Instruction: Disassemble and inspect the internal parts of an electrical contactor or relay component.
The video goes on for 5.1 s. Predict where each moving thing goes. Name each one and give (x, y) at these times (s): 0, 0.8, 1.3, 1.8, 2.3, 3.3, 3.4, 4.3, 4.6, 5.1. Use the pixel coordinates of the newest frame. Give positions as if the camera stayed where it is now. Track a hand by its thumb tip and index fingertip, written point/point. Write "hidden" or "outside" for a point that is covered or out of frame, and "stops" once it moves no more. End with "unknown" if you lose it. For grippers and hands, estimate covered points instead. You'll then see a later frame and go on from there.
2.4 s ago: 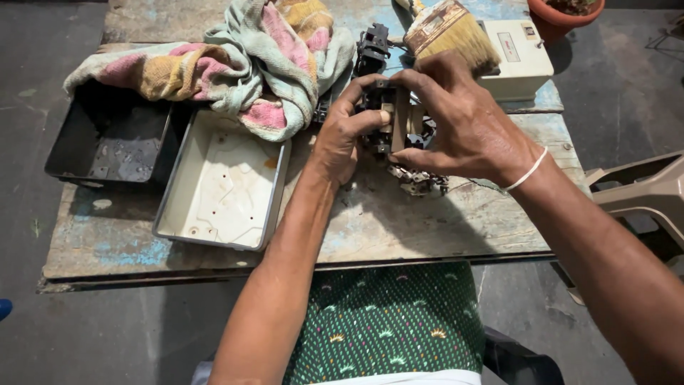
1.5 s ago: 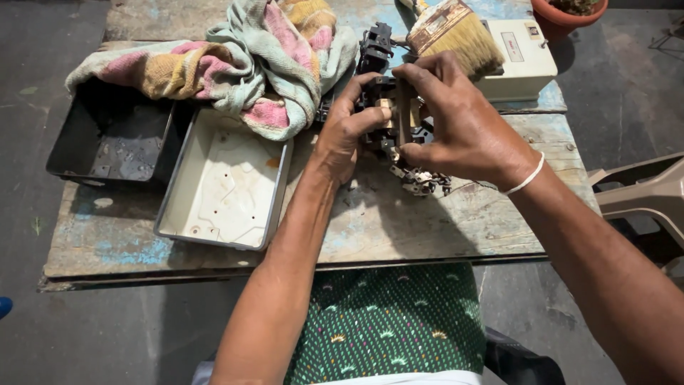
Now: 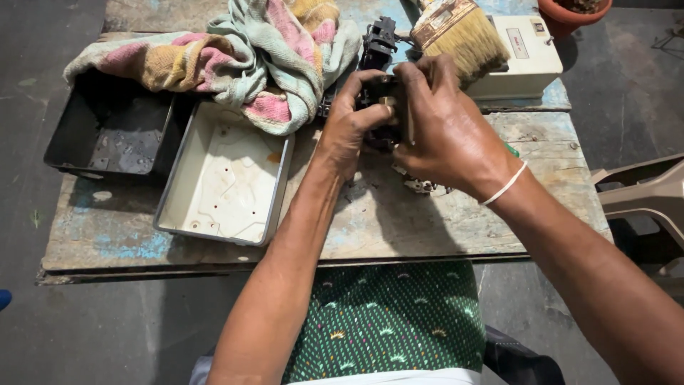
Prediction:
black contactor body with coil: (379, 107) (377, 99) (381, 101) (381, 92) (381, 91) (393, 98) (394, 103) (391, 127) (406, 131) (425, 140)
brown E-shaped iron core: (406, 112) (408, 116) (411, 118) (467, 71) (427, 171) (450, 143) stops
grey metal base plate: hidden hidden hidden (463, 129) (463, 129) (487, 104) (480, 113) (523, 97) (510, 105) (522, 92)
left hand: (387, 110)/(385, 77) (374, 99)/(368, 66) (379, 102)/(366, 68) (377, 91)/(367, 65) (376, 91)/(367, 64) (391, 100)/(376, 75) (393, 104)/(378, 78) (391, 126)/(376, 102) (406, 129)/(392, 106) (424, 138)/(412, 113)
right hand: (401, 154)/(409, 57) (402, 143)/(413, 72) (401, 156)/(411, 81) (455, 114)/(466, 37) (399, 209)/(415, 138) (451, 151)/(462, 136) (432, 158)/(451, 129) (510, 129)/(515, 134) (494, 137)/(506, 143) (481, 161)/(443, 139)

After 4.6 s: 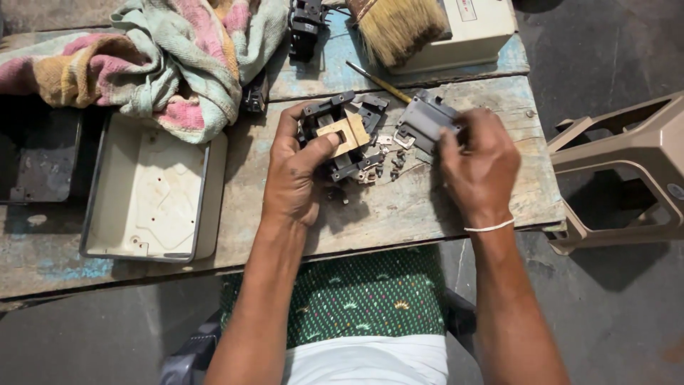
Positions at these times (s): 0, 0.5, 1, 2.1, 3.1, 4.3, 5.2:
black contactor body with coil: (337, 137) (360, 145) (364, 143) (358, 158) (345, 147) (303, 142) (303, 144)
brown E-shaped iron core: (338, 194) (338, 194) hidden hidden hidden (358, 123) (325, 147)
small square metal clip: (404, 138) (401, 137) (397, 136) (364, 141) (344, 144) (304, 141) (307, 142)
left hand: (333, 138)/(321, 107) (356, 145)/(345, 113) (358, 142)/(347, 111) (358, 154)/(347, 121) (336, 143)/(328, 117) (294, 143)/(280, 115) (296, 145)/(283, 113)
right hand: (452, 123)/(465, 129) (439, 149)/(398, 125) (404, 141)/(407, 121) (376, 162)/(376, 135) (370, 155)/(369, 86) (384, 143)/(390, 135) (322, 151)/(330, 116)

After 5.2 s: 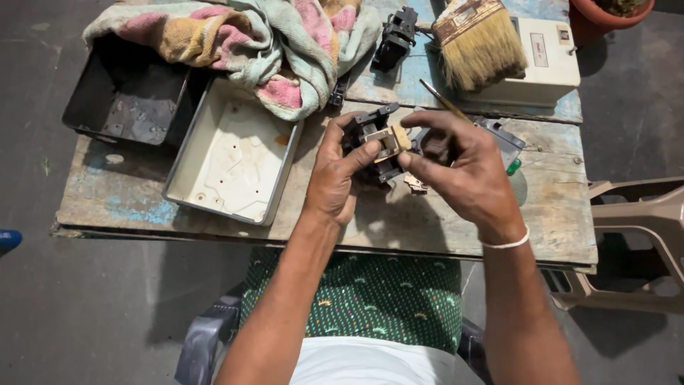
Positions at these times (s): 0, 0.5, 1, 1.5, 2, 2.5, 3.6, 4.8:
black contactor body with coil: (378, 144) (384, 149) (386, 149) (377, 142) (372, 146) (371, 144) (388, 152) (400, 154)
brown E-shaped iron core: (436, 147) (423, 152) (453, 115) (402, 118) (386, 123) (384, 121) (393, 150) (401, 151)
left hand: (377, 144)/(364, 114) (379, 149)/(373, 118) (380, 147)/(372, 117) (379, 142)/(362, 114) (382, 144)/(365, 117) (382, 146)/(362, 116) (397, 164)/(374, 111) (401, 155)/(384, 117)
right hand: (406, 153)/(415, 125) (399, 167)/(392, 135) (413, 139)/(414, 129) (400, 133)/(395, 119) (382, 134)/(393, 111) (385, 132)/(394, 114) (395, 149)/(384, 120) (401, 139)/(393, 118)

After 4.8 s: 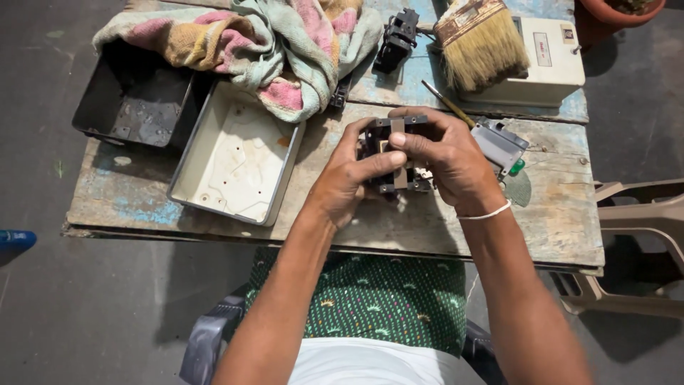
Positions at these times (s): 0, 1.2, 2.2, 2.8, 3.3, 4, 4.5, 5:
black contactor body with coil: (398, 155) (418, 136) (416, 136) (401, 131) (408, 135) (397, 132) (430, 144) (425, 143)
brown E-shaped iron core: (399, 153) (400, 127) (402, 109) hidden hidden hidden hidden (416, 144)
left hand: (398, 157)/(383, 120) (413, 176)/(382, 115) (423, 171)/(396, 113) (376, 128)/(389, 122) (389, 135)/(399, 129) (406, 151)/(386, 139) (408, 153)/(417, 121) (427, 198)/(419, 114)
right hand: (398, 140)/(392, 120) (410, 124)/(425, 103) (461, 91)/(435, 117) (451, 119)/(450, 85) (426, 132)/(405, 101) (484, 111)/(435, 95) (444, 113)/(424, 129) (445, 118)/(435, 120)

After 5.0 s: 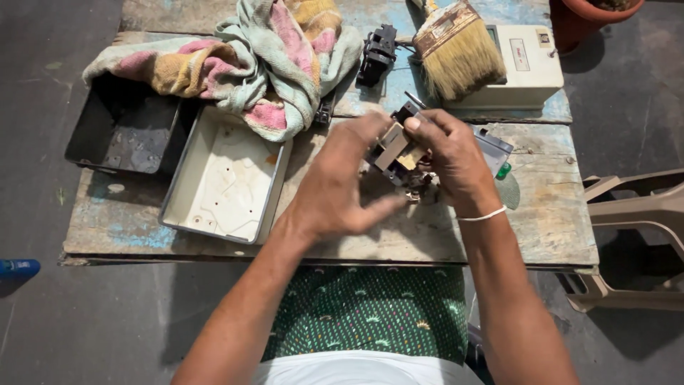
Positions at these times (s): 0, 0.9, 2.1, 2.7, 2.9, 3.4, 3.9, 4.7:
black contactor body with coil: (400, 147) (355, 133) (369, 163) (370, 166) (361, 166) (357, 179) (359, 188) (349, 177)
brown E-shaped iron core: (391, 149) (354, 129) (368, 158) (380, 158) (371, 156) hidden hidden hidden
grey metal base plate: (493, 151) (493, 151) (469, 142) (411, 144) (385, 154) (361, 172) (361, 169) (365, 175)
left hand: (401, 202)/(384, 120) (361, 137)/(348, 103) (375, 161)/(363, 140) (385, 165)/(366, 142) (369, 167)/(359, 144) (363, 177)/(362, 141) (362, 177)/(361, 141) (361, 176)/(360, 146)
right hand: (415, 121)/(409, 123) (437, 84)/(432, 71) (456, 165)/(485, 122) (407, 138)/(416, 140) (372, 184)/(390, 143) (382, 211)/(373, 150) (391, 227)/(386, 139) (373, 224)/(383, 133)

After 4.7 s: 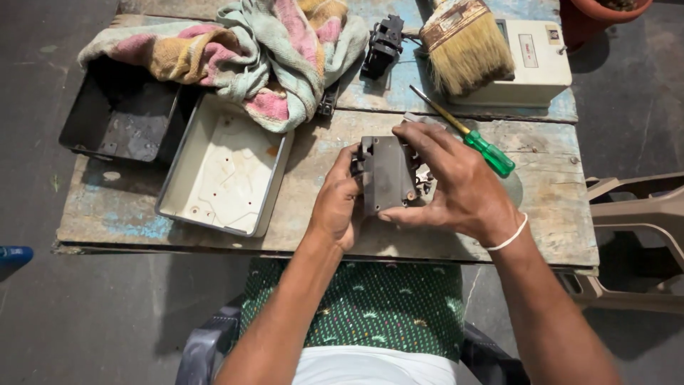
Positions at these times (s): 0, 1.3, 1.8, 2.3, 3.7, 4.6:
black contactor body with coil: (360, 173) (356, 178) (371, 183) (374, 179) (369, 166) (363, 168)
grey metal base plate: (387, 175) (379, 181) (380, 180) (384, 174) (383, 162) (377, 165)
left hand: (373, 172)/(373, 142) (380, 184)/(377, 152) (378, 181)/(377, 150) (382, 176)/(378, 148) (390, 162)/(376, 127) (382, 164)/(366, 132)
right hand: (385, 223)/(400, 130) (376, 226)/(397, 141) (383, 224)/(395, 138) (388, 217)/(401, 134) (388, 208)/(397, 120) (382, 212)/(389, 126)

